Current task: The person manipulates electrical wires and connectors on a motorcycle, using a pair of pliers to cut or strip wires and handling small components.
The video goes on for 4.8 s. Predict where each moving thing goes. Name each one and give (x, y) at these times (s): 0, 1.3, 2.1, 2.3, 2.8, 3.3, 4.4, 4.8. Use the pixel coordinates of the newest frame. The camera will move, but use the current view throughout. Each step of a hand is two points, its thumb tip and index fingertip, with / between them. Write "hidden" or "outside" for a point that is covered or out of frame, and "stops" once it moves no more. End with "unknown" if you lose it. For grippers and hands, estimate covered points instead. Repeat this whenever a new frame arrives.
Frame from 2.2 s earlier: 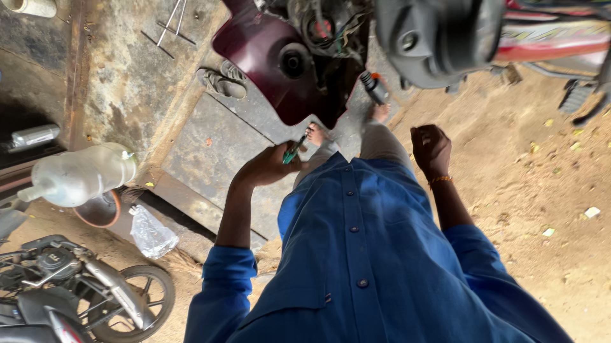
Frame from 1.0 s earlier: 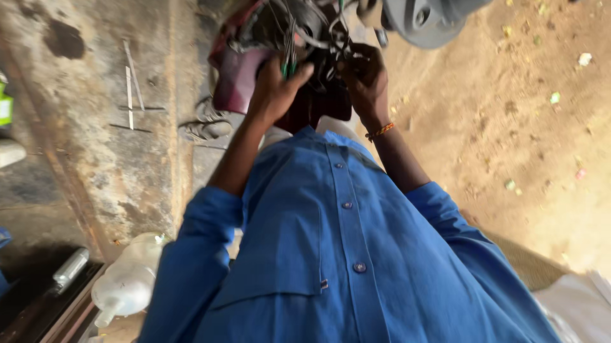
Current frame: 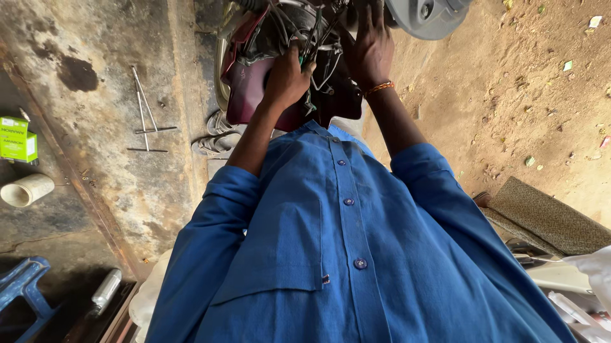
green-handled pliers: (309, 52) (301, 58) (306, 52) (314, 46) (365, 46) (337, 10) (355, 28) (359, 35)
wire bundle with connectors and black sleeve: (327, 27) (349, 19) (344, 4) outside (377, 39) (359, 40) (384, 47) (382, 45)
left hand: (314, 66)/(296, 46) (307, 69)/(296, 62) (310, 68)/(300, 58) (322, 55)/(309, 33) (365, 22)/(391, 8) (345, 15)/outside (367, 37)/(367, 11) (367, 34)/(365, 23)
right hand: (337, 24)/outside (366, 34)/(390, 16) (399, 10)/(389, 9) (410, 16)/(397, 20) (404, 32)/(393, 33) (410, 36)/(397, 34) (396, 43)/(396, 35) (391, 42)/(382, 41)

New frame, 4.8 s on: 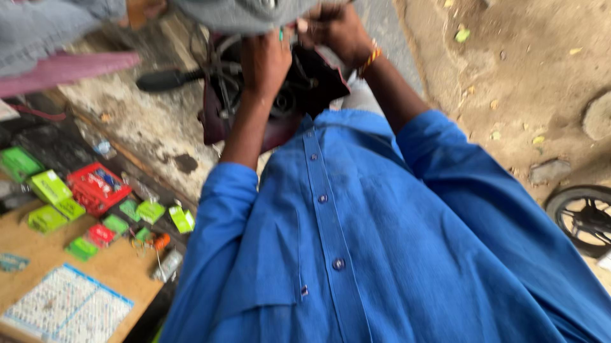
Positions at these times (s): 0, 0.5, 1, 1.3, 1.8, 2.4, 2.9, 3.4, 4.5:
green-handled pliers: (282, 34) (264, 43) (262, 30) (263, 29) (239, 21) (242, 32) (244, 38) (238, 45) (248, 42)
wire bundle with connectors and black sleeve: (294, 32) (290, 29) (290, 29) (290, 28) (284, 35) (280, 33) (284, 41) (276, 48) (260, 21)
left hand: (289, 27)/(278, 22) (276, 35)/(266, 27) (264, 12)/outside (270, 14)/outside (252, 4)/outside (241, 5)/(240, 9) (237, 8)/(239, 18) (235, 18)/(229, 22) (257, 29)/(242, 17)
right hand: (299, 24)/(296, 27) (320, 0)/outside (320, 7)/(317, 8) outside (312, 5)/outside (310, 15)/(310, 13) (304, 15)/(302, 3) outside (287, 37)/(280, 18)

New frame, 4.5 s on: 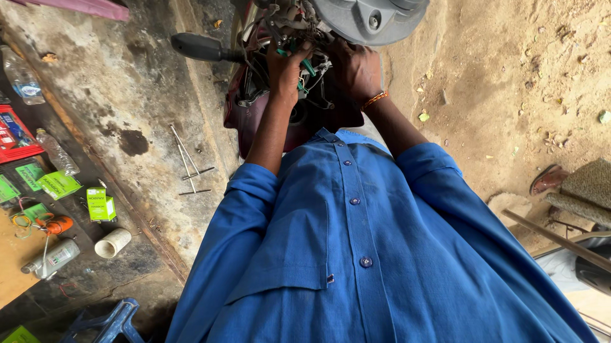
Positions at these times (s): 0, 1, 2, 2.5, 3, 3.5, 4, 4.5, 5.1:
green-handled pliers: (294, 52) (293, 51) (296, 56) (292, 60) (300, 63) (295, 65) (296, 60) (305, 56) (310, 47)
wire bundle with connectors and black sleeve: (313, 40) (312, 41) (318, 43) (316, 42) (318, 45) (312, 40) (313, 36) (320, 32) (326, 34)
left hand: (310, 45)/(297, 29) (312, 43)/(304, 32) (310, 52)/(301, 45) (309, 55)/(307, 52) (307, 58)/(314, 58) (305, 57)/(307, 52) (314, 60)/(315, 57) (322, 54)/(307, 51) (308, 48)/(302, 21)
right hand: (331, 63)/(331, 45) (328, 39)/(327, 33) (341, 53)/(338, 44) (335, 48)/(334, 52) (325, 57)/(330, 52) (321, 60)/(321, 55) (324, 62)/(327, 56) (333, 54)/(326, 57) (341, 55)/(341, 59)

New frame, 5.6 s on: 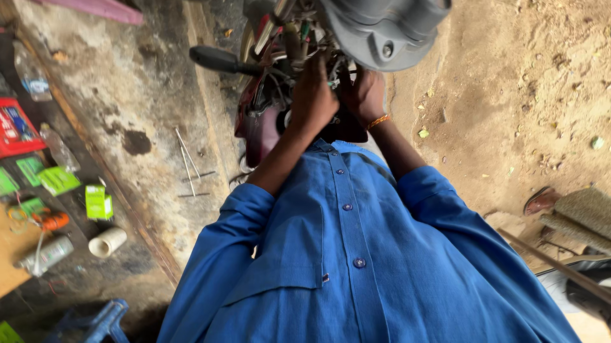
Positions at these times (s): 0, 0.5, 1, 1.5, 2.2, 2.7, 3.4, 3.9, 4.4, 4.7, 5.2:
green-handled pliers: (330, 80) (292, 64) (295, 43) (297, 49) (295, 65) (274, 71) (284, 82) (270, 79) (265, 80) (267, 79) (269, 76)
wire bundle with connectors and black sleeve: (329, 57) (319, 61) (322, 60) (320, 62) (328, 67) (324, 73) stops
left hand: (326, 89)/(318, 54) (302, 73)/(297, 61) (312, 53)/(296, 35) (312, 63)/(303, 58) (314, 55)/(312, 46) (297, 86)/(289, 62) (310, 90)/(298, 85) (291, 77)/(284, 83) (283, 73)/(280, 74) (280, 72)/(281, 72) (282, 69)/(285, 70)
right hand: (343, 71)/(349, 58) (338, 90)/(334, 59) (339, 92)/(338, 72) (337, 101)/(327, 89) (319, 107)/(330, 89) (334, 99)/(333, 91) (328, 105)/(329, 93) (321, 101)/(325, 87) (343, 91)/(331, 69) (341, 94)/(332, 83) (337, 104)/(327, 80)

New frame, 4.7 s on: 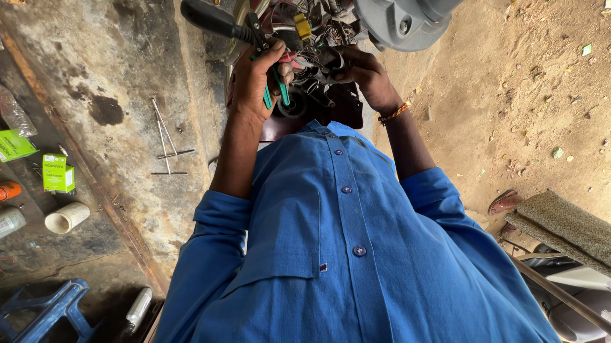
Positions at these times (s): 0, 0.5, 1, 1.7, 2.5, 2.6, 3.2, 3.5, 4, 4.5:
green-handled pliers: (263, 50) (266, 47) (292, 31) (324, 50) (273, 30) (278, 36) (275, 42) (282, 49) (324, 45) (323, 44)
wire bundle with connectors and black sleeve: (320, 53) (322, 54) (341, 44) (345, 41) (329, 44) (328, 39) (324, 39) (330, 36) (349, 32) (347, 30)
left hand: (278, 45)/(279, 45) (281, 41)/(284, 43) (311, 21)/(320, 22) (341, 50)/(326, 6) (298, 42)/(281, 16) (300, 47)/(282, 21) (302, 51)/(286, 31) (316, 55)/(301, 36) (349, 38)/(336, 14) (351, 36)/(335, 11)
right hand: (340, 78)/(331, 64) (336, 88)/(328, 60) (355, 59)/(351, 38) (354, 53)/(345, 43) (331, 78)/(335, 47) (324, 54)/(329, 39) (342, 29)/(341, 32) (348, 24)/(340, 30) (368, 27)/(358, 32) (371, 24)/(357, 29)

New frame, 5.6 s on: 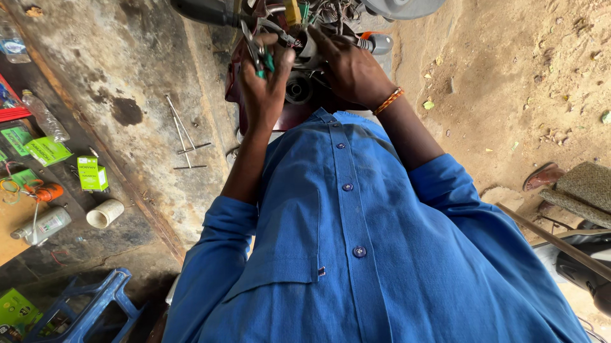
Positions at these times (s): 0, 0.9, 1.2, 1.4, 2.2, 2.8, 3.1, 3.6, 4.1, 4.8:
green-handled pliers: (258, 55) (315, 44) (282, 21) (264, 49) (288, 40) (296, 68) (281, 49) (276, 34) (275, 30) (283, 40)
wire bundle with connectors and black sleeve: (310, 40) (329, 36) (315, 30) (314, 32) (324, 22) (312, 29) (308, 27) (316, 17) (315, 12) (310, 13)
left hand: (289, 54)/(275, 41) (306, 53)/(322, 34) (294, 32)/(280, 6) (288, 50)/(276, 45) (318, 32)/(296, 27) (306, 58)/(309, 69) (288, 37)/(295, 41) (303, 29)/(298, 19) (303, 33)/(297, 21) (295, 35)/(304, 36)
right hand: (315, 65)/(311, 20) (330, 68)/(332, 29) (323, 70)/(334, 32) (321, 64)/(328, 33) (332, 33)/(325, 35) (325, 51)/(330, 58) (321, 47)/(319, 51) (334, 18)/(323, 39) (340, 13)/(329, 38) (331, 19)/(326, 44)

